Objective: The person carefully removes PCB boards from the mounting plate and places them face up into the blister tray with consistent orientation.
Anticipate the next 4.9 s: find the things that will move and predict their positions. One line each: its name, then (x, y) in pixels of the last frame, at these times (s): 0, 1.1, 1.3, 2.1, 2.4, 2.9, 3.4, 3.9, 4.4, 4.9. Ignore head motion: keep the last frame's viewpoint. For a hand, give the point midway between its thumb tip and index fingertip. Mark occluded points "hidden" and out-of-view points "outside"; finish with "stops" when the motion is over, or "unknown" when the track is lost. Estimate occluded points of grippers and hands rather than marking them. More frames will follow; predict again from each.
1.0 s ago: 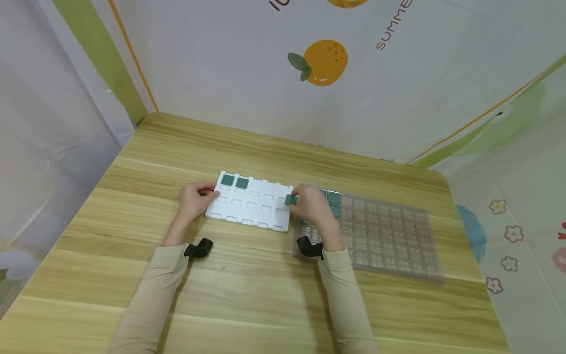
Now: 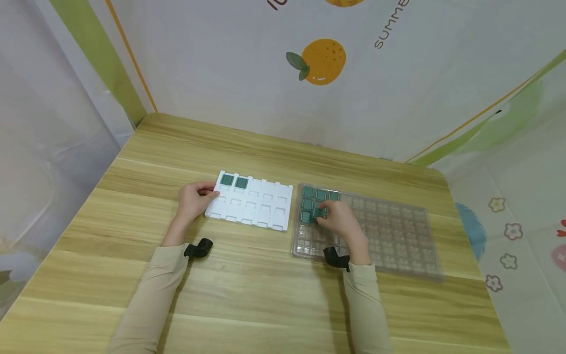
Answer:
right hand: (314, 215) (316, 220) (315, 217) (300, 207) (292, 203) (278, 199) (265, 196) (253, 190) (246, 182) (240, 182)

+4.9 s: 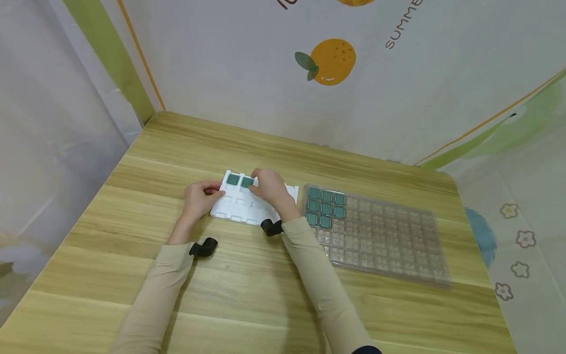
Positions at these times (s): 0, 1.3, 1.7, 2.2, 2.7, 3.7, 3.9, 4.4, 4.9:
green square PCB board: (247, 182) (247, 182) (253, 185) (260, 187) (270, 189) (298, 197) (303, 200) (317, 205) (328, 210)
right hand: (246, 182) (246, 184) (250, 186) (258, 188) (268, 191) (295, 199) (299, 202) (313, 207) (325, 214)

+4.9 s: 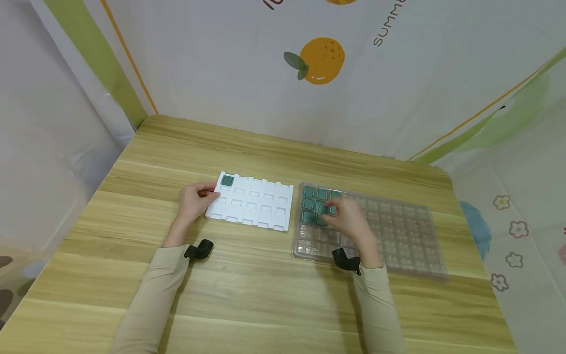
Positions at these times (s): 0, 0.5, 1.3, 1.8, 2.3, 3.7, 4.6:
green square PCB board: (323, 208) (332, 219) stops
right hand: (320, 212) (330, 221) (333, 223) (333, 222) (328, 219) (295, 206) (264, 195)

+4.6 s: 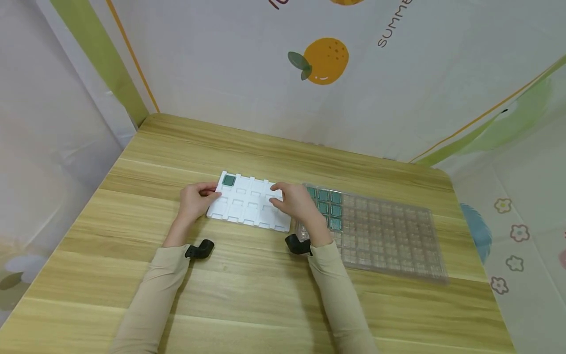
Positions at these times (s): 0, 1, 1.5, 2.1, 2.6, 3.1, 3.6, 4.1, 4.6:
green square PCB board: (229, 180) (229, 180) (229, 180) (228, 179) (229, 178) (238, 179) (246, 181) (255, 185) (263, 190)
right hand: (266, 195) (238, 184) (227, 182) (226, 183) (228, 183) (236, 183) (243, 182) (252, 187) (259, 191)

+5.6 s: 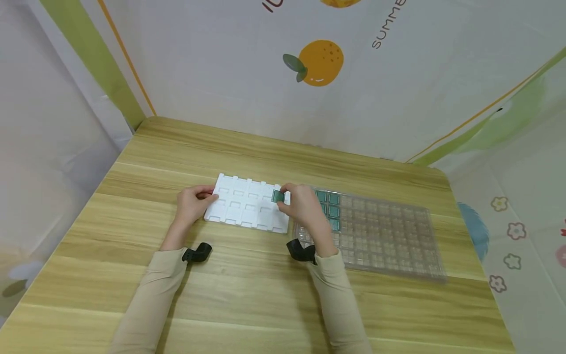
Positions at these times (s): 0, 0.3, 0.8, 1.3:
green square PCB board: (278, 197) (288, 198) (307, 203) (320, 215)
right hand: (274, 199) (285, 200) (303, 204) (315, 217)

